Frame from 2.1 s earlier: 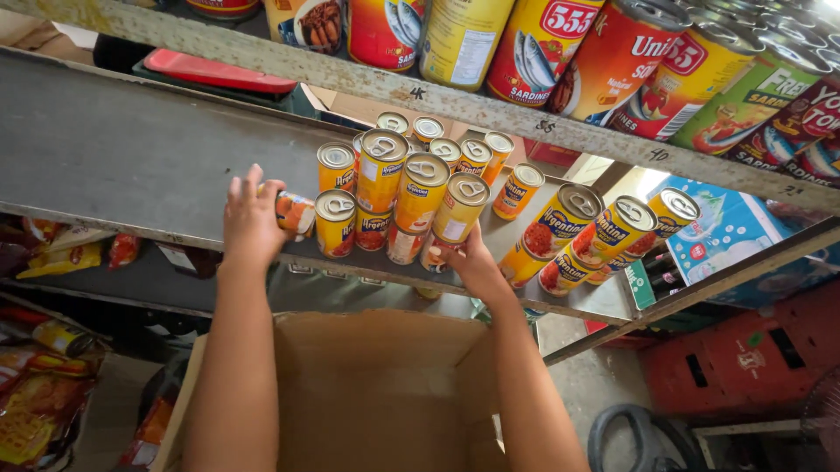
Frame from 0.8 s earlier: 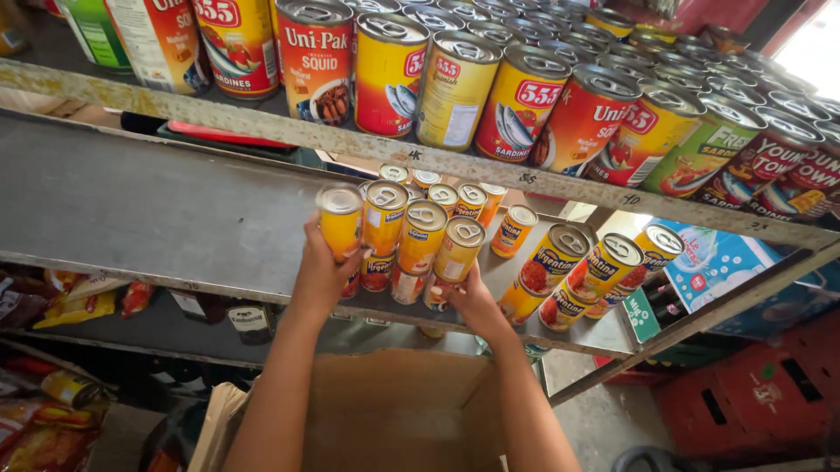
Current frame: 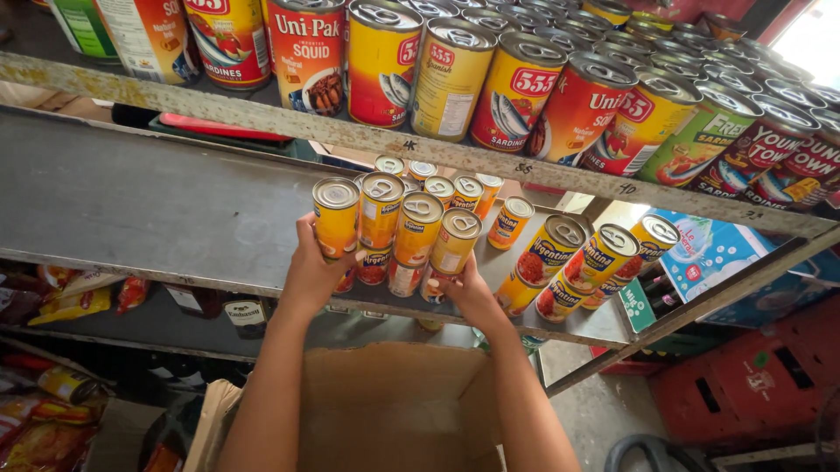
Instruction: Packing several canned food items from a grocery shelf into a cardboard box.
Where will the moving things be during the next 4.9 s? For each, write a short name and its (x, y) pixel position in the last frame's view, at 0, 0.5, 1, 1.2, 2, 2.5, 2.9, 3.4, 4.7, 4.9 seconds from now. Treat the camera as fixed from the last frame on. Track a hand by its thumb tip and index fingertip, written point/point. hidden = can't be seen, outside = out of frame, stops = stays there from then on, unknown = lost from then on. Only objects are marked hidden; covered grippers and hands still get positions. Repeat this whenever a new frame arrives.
red and yellow 555 sardines can: (516, 93) (516, 93) (516, 93) (516, 93) (516, 93) (516, 93) (516, 93) (516, 93) (485, 260) (445, 297)
orange-red Uni-Pak squid can: (579, 109) (579, 109) (579, 109) (579, 109) (579, 109) (579, 109) (579, 109) (579, 109) (562, 277) (504, 310)
left hand: (363, 252)/(323, 217) (293, 242)/(278, 227) (353, 251)/(325, 214) (356, 255)/(329, 233) (358, 243)/(323, 202) (354, 229)/(311, 185) (365, 189)/(333, 141) (458, 167)/(465, 104) (490, 316)/(491, 244) (460, 336)/(448, 273)
right hand: (440, 284)/(455, 243) (434, 281)/(455, 241) (436, 283)/(452, 245) (435, 282)/(454, 241) (439, 271)/(461, 249) (463, 260)/(495, 223) (484, 248)/(512, 209) (633, 180)/(672, 123) (528, 323)/(601, 275) (492, 345)/(506, 281)

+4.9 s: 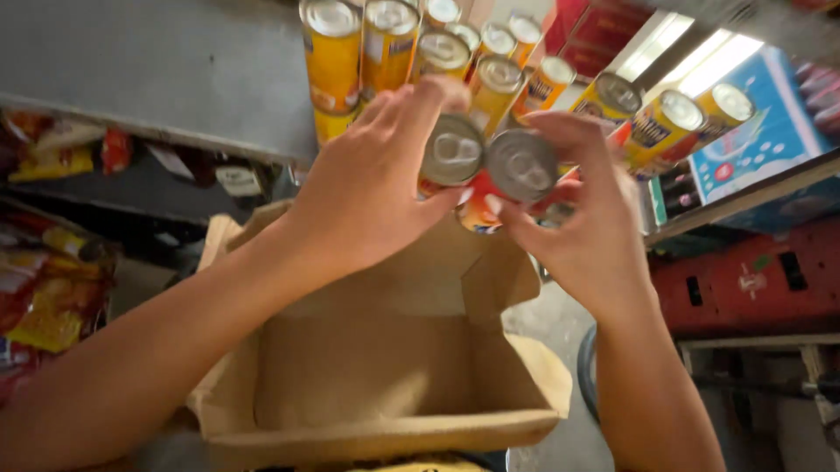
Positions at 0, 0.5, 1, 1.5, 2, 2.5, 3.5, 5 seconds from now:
red and yellow 555 sardines can: (449, 152) (413, 262) (406, 275) stops
orange-red Uni-Pak squid can: (514, 173) (443, 271) (424, 282) (422, 278) (432, 278) (449, 279) stops
pale yellow 555 can: outside outside outside outside outside outside outside (417, 343)
yellow and red 555 can: outside outside outside outside outside outside outside (458, 344)
left hand: (466, 188)/(461, 97) (407, 279)/(410, 244) (392, 284)/(403, 259) (401, 273)/(407, 252) (440, 225)/(442, 201) (459, 179)/(454, 150) outside (419, 364)/(421, 314)
right hand: (500, 205)/(530, 124) (446, 289)/(445, 248) (437, 285)/(434, 260) (438, 277)/(431, 247) (456, 231)/(452, 208) (466, 213)/(462, 193) outside (466, 367)/(454, 318)

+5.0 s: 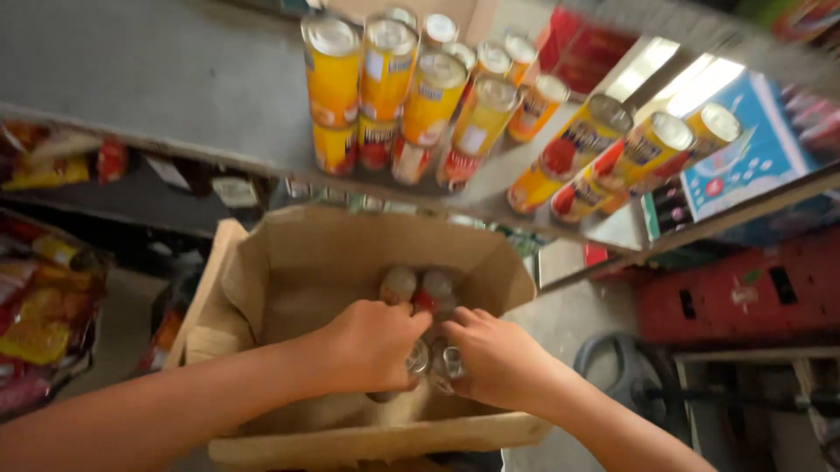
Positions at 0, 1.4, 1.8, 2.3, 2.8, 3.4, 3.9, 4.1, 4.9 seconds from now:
pale yellow 555 can: (409, 362) (381, 416) stops
yellow and red 555 can: (450, 363) (433, 409) stops
yellow and red 555 sardines can: outside outside outside outside outside outside outside outside (458, 129)
orange-red Uni-Pak squid can: outside outside outside outside outside outside outside outside (651, 122)
left hand: (411, 384)/(414, 333) (413, 345)/(419, 305) (484, 203)/(488, 150) outside outside outside outside outside (461, 190)/(516, 75)
right hand: (458, 387)/(447, 337) (461, 347)/(453, 307) (561, 214)/(556, 176) outside outside outside outside outside (581, 168)/(706, 77)

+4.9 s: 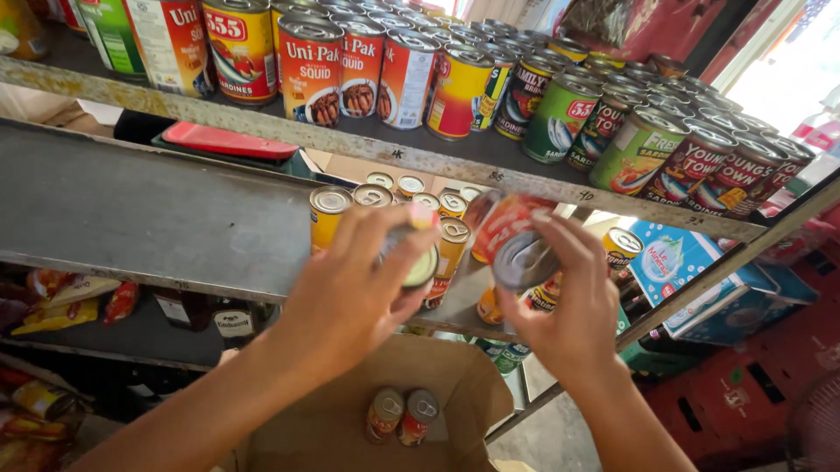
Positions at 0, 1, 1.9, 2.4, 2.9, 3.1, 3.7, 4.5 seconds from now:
yellow and red 555 sardines can: (412, 256) (395, 398) (384, 445) (388, 440) (393, 442) (392, 441) (390, 434) (390, 434)
orange-red Uni-Pak squid can: (516, 245) (421, 389) (414, 427) (414, 437) (416, 437) (414, 435) (423, 437) (423, 437)
left hand: (418, 294)/(436, 226) (393, 419)/(407, 366) (386, 456)/(405, 403) (379, 466)/(406, 417) outside/(411, 423) (391, 460)/(410, 415) (404, 386)/(417, 343) (478, 159)/(498, 108)
right hand: (501, 275)/(545, 220) (413, 415)/(427, 363) (415, 459)/(419, 409) (423, 471)/(416, 424) (429, 467)/(422, 424) (427, 451)/(423, 418) (446, 391)/(444, 361) (539, 169)/(554, 123)

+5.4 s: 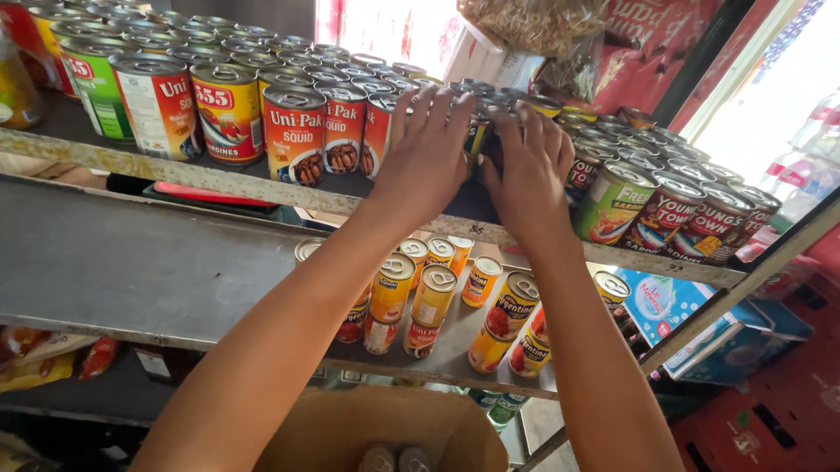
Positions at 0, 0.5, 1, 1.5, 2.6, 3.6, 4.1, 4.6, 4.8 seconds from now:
yellow can with red base: (467, 136) (468, 138) (476, 154) (471, 207) (400, 445) outside outside outside outside
left hand: (462, 156)/(469, 97) (467, 152)/(460, 111) (477, 169)/(475, 123) (455, 210)/(486, 162) outside/(432, 396) outside outside outside outside
right hand: (484, 165)/(499, 113) (476, 170)/(485, 122) (480, 181)/(500, 147) (458, 227)/(483, 179) outside/(405, 427) outside outside outside outside

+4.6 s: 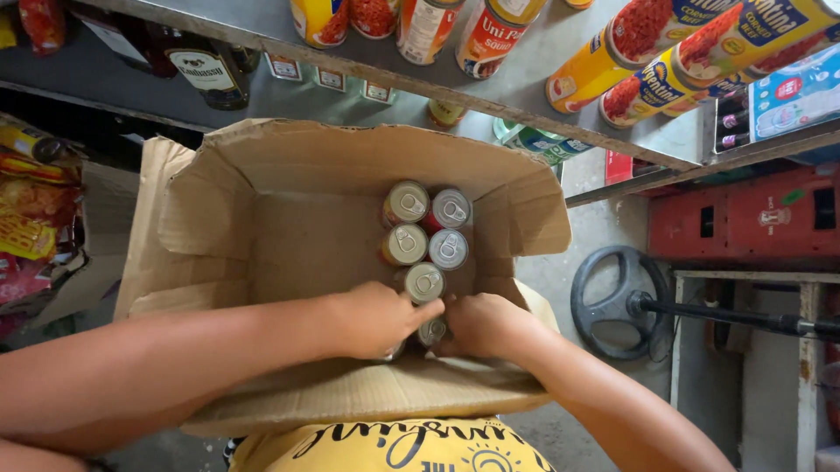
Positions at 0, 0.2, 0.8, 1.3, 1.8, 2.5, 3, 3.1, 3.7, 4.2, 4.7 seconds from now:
pale yellow 555 can: (388, 349) (386, 352) hidden hidden (393, 284) (422, 361) stops
yellow and red 555 can: (433, 330) (446, 327) (458, 285) (463, 275) (475, 269) (502, 301) stops
green 555 sardines can: outside outside outside outside outside outside outside outside outside outside (487, 197)
left hand: (390, 339)/(435, 302) (392, 340)/(433, 305) (369, 346)/(410, 341) (391, 292)/(428, 283) (391, 255)/(428, 206) (406, 235)/(449, 176) outside unknown
right hand: (437, 354)/(456, 308) (454, 346)/(470, 318) (466, 269)/(486, 273) (463, 288)/(489, 254) (470, 246)/(489, 229) (685, 78)/(705, 42) unknown

